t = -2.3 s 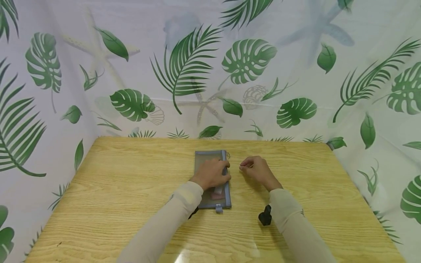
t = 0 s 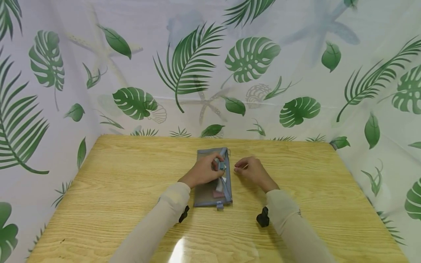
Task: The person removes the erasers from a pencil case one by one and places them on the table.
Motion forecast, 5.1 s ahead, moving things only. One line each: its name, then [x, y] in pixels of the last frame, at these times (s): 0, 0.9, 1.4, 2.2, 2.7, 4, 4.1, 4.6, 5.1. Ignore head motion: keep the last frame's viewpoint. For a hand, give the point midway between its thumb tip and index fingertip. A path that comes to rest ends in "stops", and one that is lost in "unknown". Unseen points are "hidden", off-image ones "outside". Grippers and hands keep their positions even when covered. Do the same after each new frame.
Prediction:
left hand: [230, 163] [227, 163] [226, 163] [227, 166] [225, 166] [219, 167] [219, 167] [216, 168] [215, 168]

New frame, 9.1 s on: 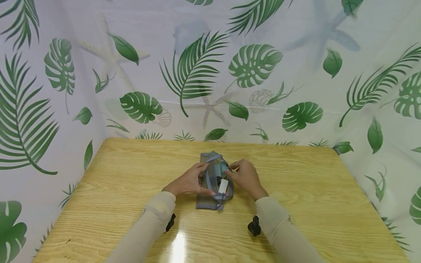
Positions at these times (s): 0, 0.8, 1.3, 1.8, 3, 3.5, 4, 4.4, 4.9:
blue eraser: [224, 168] [224, 168] [224, 167] [224, 167] [230, 168] [242, 168] [256, 170] [262, 172] [268, 171]
right hand: [232, 168] [230, 168] [230, 168] [231, 168] [237, 168] [248, 167] [262, 169] [266, 170] [271, 169]

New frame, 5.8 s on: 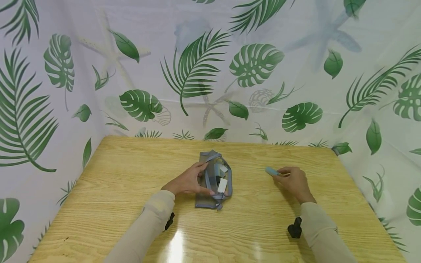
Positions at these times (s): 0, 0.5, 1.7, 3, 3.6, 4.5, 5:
right hand: [276, 170] [277, 171] [278, 173] [274, 165] [262, 165] [247, 169] [240, 173]

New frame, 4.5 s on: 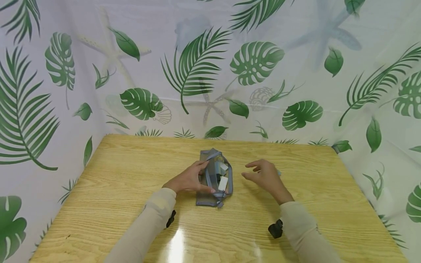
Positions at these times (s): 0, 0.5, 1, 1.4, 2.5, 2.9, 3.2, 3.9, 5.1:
white eraser: [223, 183] [223, 183] [223, 183] [223, 183] [223, 183] [223, 183] [223, 183] [223, 182] [231, 175]
right hand: [248, 167] [240, 171] [235, 174] [233, 177] [230, 180] [231, 180] [231, 180] [231, 179] [237, 172]

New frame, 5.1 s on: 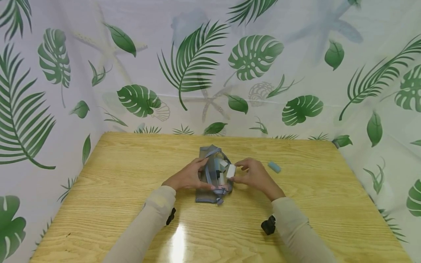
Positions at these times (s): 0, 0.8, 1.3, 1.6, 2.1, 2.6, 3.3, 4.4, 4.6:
white eraser: [231, 172] [246, 162] [251, 161] stops
right hand: [237, 169] [251, 160] [255, 159] [256, 159] [256, 160] [256, 161] [256, 162] [253, 160] [249, 162]

